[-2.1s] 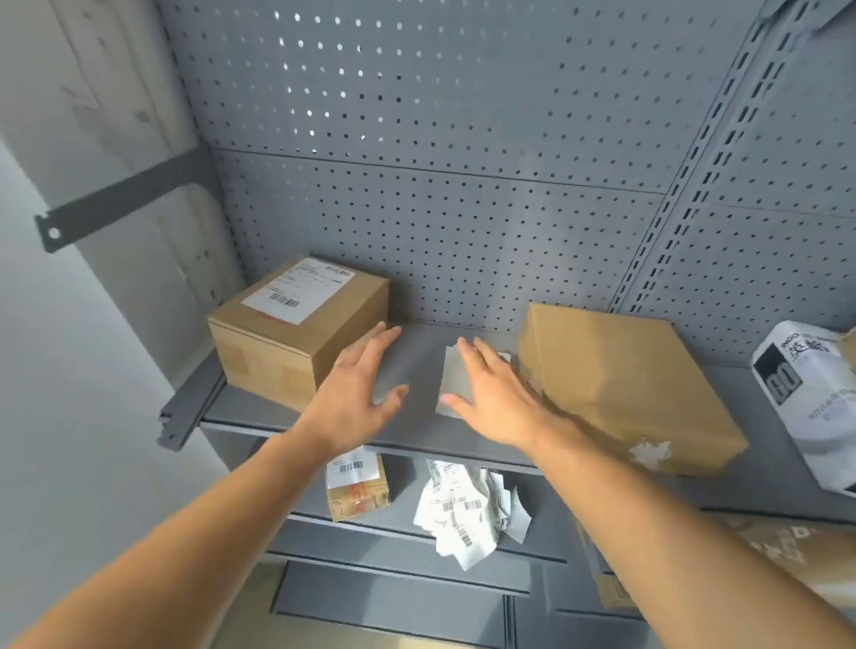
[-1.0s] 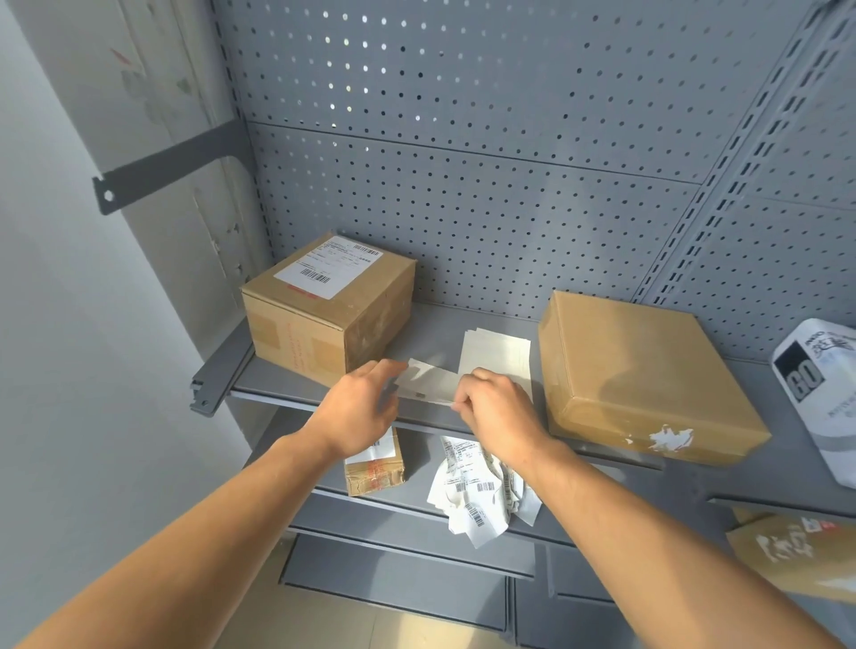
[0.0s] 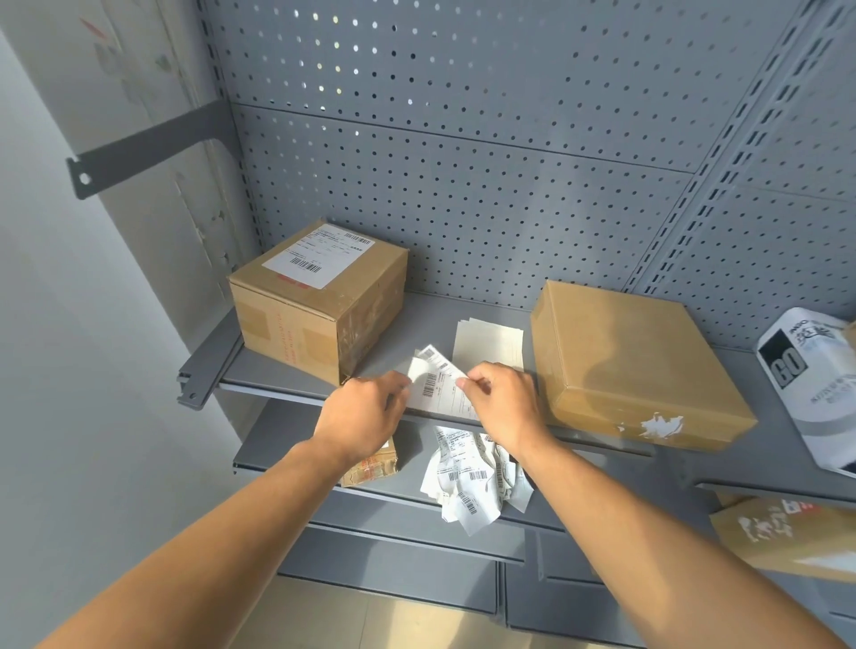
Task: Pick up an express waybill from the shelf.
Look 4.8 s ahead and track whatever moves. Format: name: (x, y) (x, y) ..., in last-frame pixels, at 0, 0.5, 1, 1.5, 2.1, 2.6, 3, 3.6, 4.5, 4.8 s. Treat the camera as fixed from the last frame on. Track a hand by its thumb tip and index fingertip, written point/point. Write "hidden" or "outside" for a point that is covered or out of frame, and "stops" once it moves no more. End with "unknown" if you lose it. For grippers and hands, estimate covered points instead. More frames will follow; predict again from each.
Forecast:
white printed express waybill: (441, 373) (513, 338) (513, 371) (519, 373) (520, 376) (519, 378) (523, 376) (561, 371) (636, 250) (650, 155)
white printed express waybill: (431, 399) (436, 386) (433, 384) (405, 376) (407, 377) (405, 378) (405, 379) (403, 378) (605, 396) (605, 396)
left hand: (403, 386)/(406, 382) (394, 403)/(397, 404) (408, 392)/(415, 395) (467, 385)/(465, 368) (471, 387)/(465, 369) (467, 386)/(463, 373) (467, 387)/(464, 371) (467, 384)/(457, 373) (591, 240)/(577, 256) (592, 167)/(591, 182)
right hand: (460, 380)/(466, 391) (515, 344)/(530, 331) (538, 337)/(542, 347) (554, 341)/(561, 358) (555, 349)/(559, 365) (549, 354)/(553, 371) (553, 357)/(559, 374) (600, 339)/(611, 361) (662, 190)/(665, 176) (734, 213)/(706, 217)

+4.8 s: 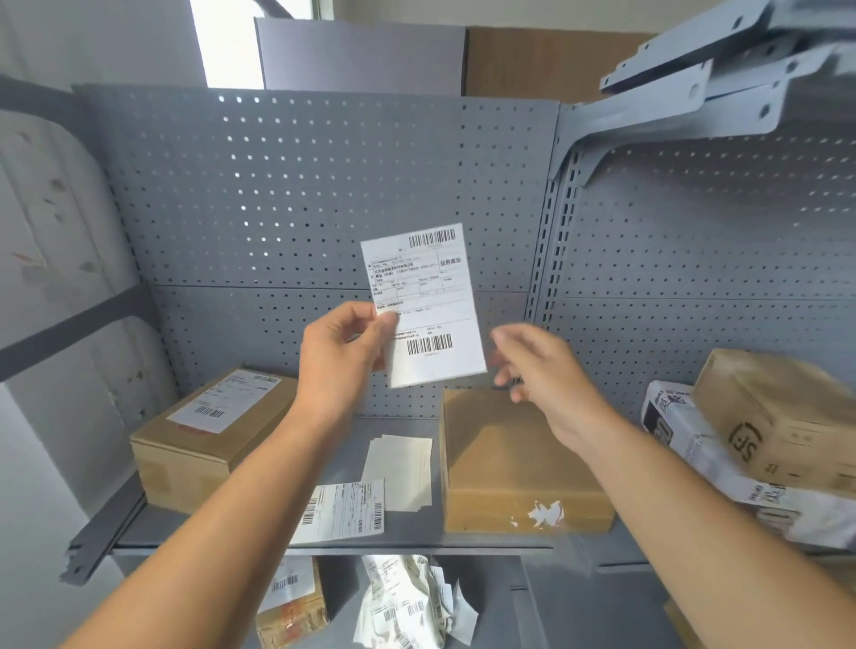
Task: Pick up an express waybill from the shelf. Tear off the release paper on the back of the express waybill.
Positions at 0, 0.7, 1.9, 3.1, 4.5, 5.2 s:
white printed express waybill: (424, 305) (442, 297) (443, 344) (472, 326) (452, 348) (426, 356)
left hand: (389, 316)/(391, 326) (409, 309)/(411, 316) (418, 334)/(407, 320) (482, 367)/(479, 379) (407, 355)/(416, 365) (373, 356)/(381, 362)
right hand: (499, 333)/(487, 337) (505, 365)/(499, 370) (504, 371)/(500, 374) (488, 373)/(485, 376) (534, 359)/(526, 356) (543, 352)/(538, 354)

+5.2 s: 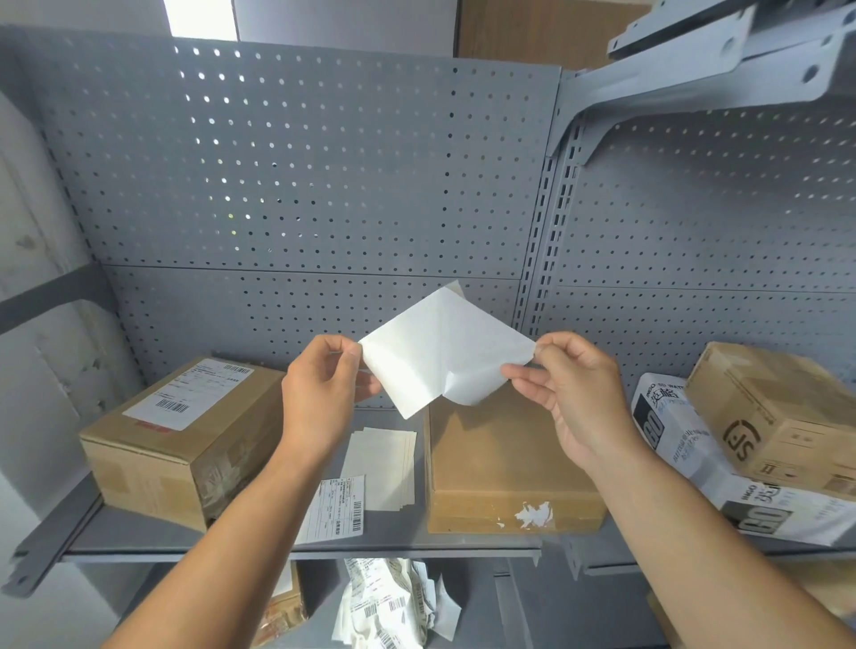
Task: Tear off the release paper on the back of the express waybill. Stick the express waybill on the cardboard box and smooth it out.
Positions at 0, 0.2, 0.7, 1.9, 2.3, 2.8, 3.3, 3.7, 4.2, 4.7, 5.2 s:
white printed express waybill: (409, 351) (405, 349) (402, 363) (353, 342) (427, 348) (518, 382) (501, 382) (500, 373) (486, 372) (474, 385) (470, 360)
translucent white release paper: (484, 348) (485, 342) (498, 345) (556, 342) (618, 360) (651, 408) (623, 446) (652, 476) stops
left hand: (350, 349)/(359, 356) (343, 351)/(354, 359) (337, 359)/(347, 365) (278, 379)/(288, 376) (355, 379)/(364, 377) (446, 406)/(456, 405) (431, 405)/(439, 406) (437, 405)/(445, 406) (434, 408)/(441, 406) (428, 402)/(436, 409) (496, 398)/(505, 408)
right hand: (538, 347)/(533, 350) (547, 349)/(541, 347) (564, 349)/(564, 346) (585, 363)/(584, 361) (612, 385)/(607, 384) (631, 451)/(633, 455) (634, 462)/(633, 442) (618, 420)/(613, 398) (483, 431)/(488, 413) (504, 399)/(502, 404) (524, 387)/(531, 383)

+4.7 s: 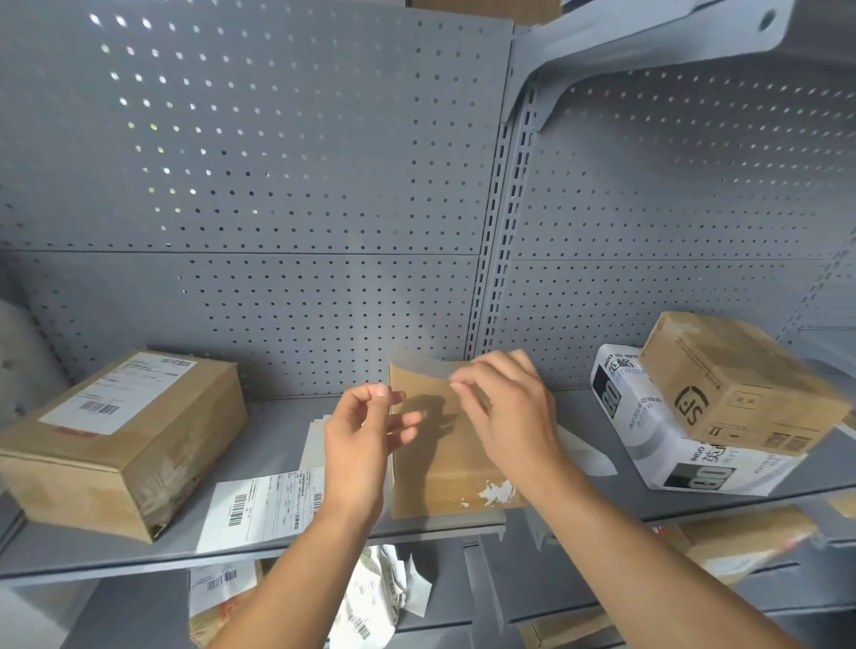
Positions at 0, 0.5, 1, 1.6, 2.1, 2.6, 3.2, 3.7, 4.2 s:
white printed express waybill: (431, 367) (425, 341) (503, 318) (492, 347) (474, 356) (470, 368) (467, 396) stops
left hand: (383, 387)/(392, 394) (452, 380)/(463, 389) (461, 379)/(458, 378) (445, 372)/(443, 372) (440, 390)/(437, 392) (437, 402)/(433, 406) (441, 422)/(433, 427) (438, 422)/(433, 426) (444, 430)/(433, 424)
right hand: (462, 380)/(461, 385) (482, 367)/(488, 363) (480, 390)/(486, 383) (508, 388)/(508, 386) (511, 394)/(515, 392) (506, 400)/(508, 402) (503, 419)/(505, 427) stops

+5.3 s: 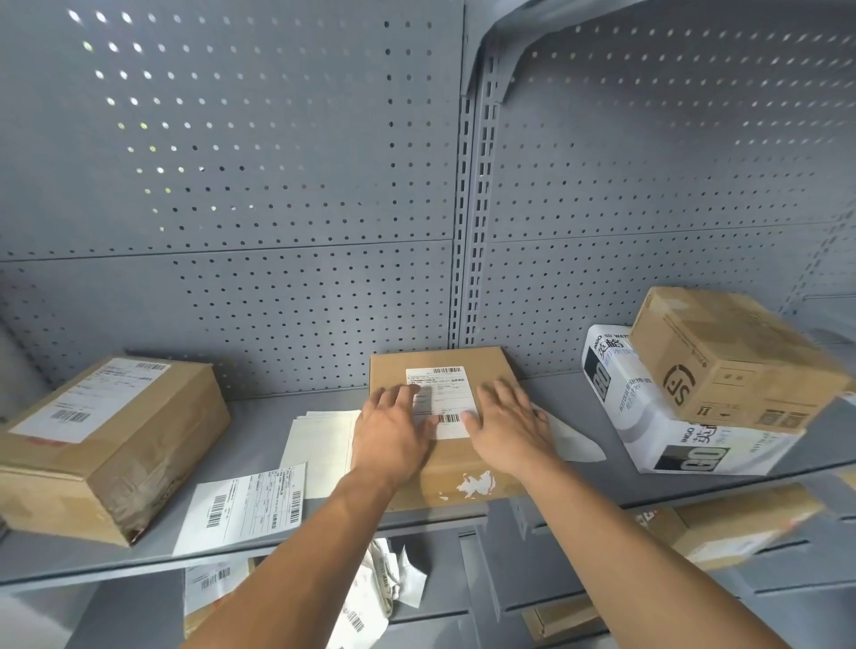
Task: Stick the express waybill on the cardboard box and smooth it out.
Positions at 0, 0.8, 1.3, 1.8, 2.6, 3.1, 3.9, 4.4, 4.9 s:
left hand: (432, 415)/(411, 389) (438, 415)/(406, 382) (409, 419)/(411, 387) (426, 398)/(400, 377) (398, 392)/(401, 377) (432, 396)/(400, 385) (430, 381)/(403, 373) (415, 380)/(393, 378) (437, 382)/(396, 380)
right hand: (465, 409)/(483, 382) (445, 417)/(483, 384) (484, 410)/(482, 385) (431, 402)/(474, 377) (483, 396)/(476, 374) (451, 394)/(475, 378) (438, 385)/(487, 358) (466, 374)/(482, 370) (450, 375)/(483, 370)

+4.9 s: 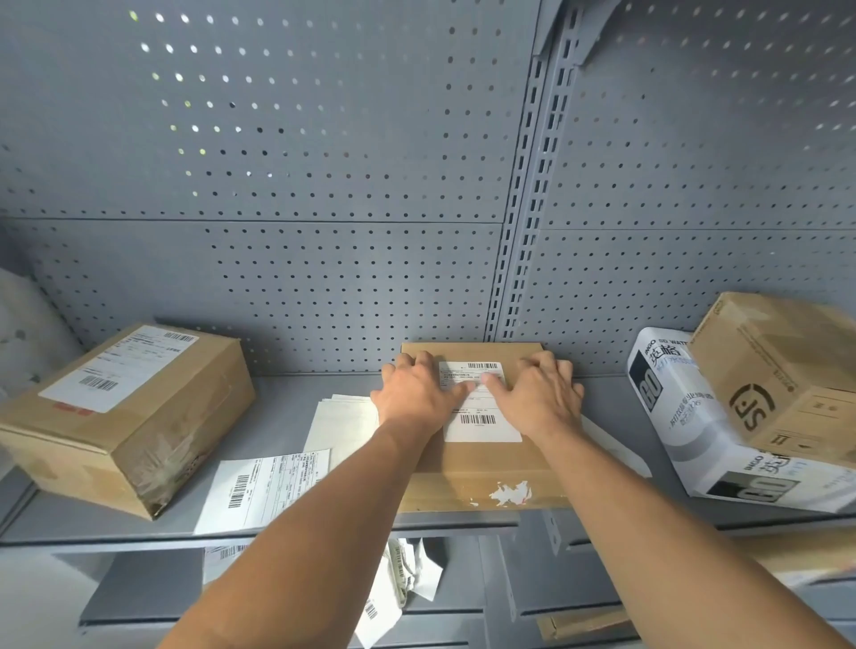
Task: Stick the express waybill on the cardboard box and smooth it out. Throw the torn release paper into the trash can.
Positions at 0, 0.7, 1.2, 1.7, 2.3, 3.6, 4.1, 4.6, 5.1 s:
translucent white release paper: (617, 450) (617, 450) (617, 450) (617, 450) (617, 450) (617, 450) (617, 450) (628, 465) outside
left hand: (474, 379)/(428, 371) (439, 368)/(421, 365) (461, 363)/(418, 355) (435, 353)/(416, 353) (464, 363)/(419, 351) (459, 359)/(459, 344) (560, 413)/(573, 372) (582, 449)/(598, 423) (822, 553)/outside
right hand: (488, 372)/(522, 368) (513, 374)/(522, 367) (466, 362)/(523, 354) (505, 356)/(518, 354) (480, 359)/(519, 351) (577, 364)/(582, 328) (603, 438)/(615, 403) (649, 473)/(642, 470) outside

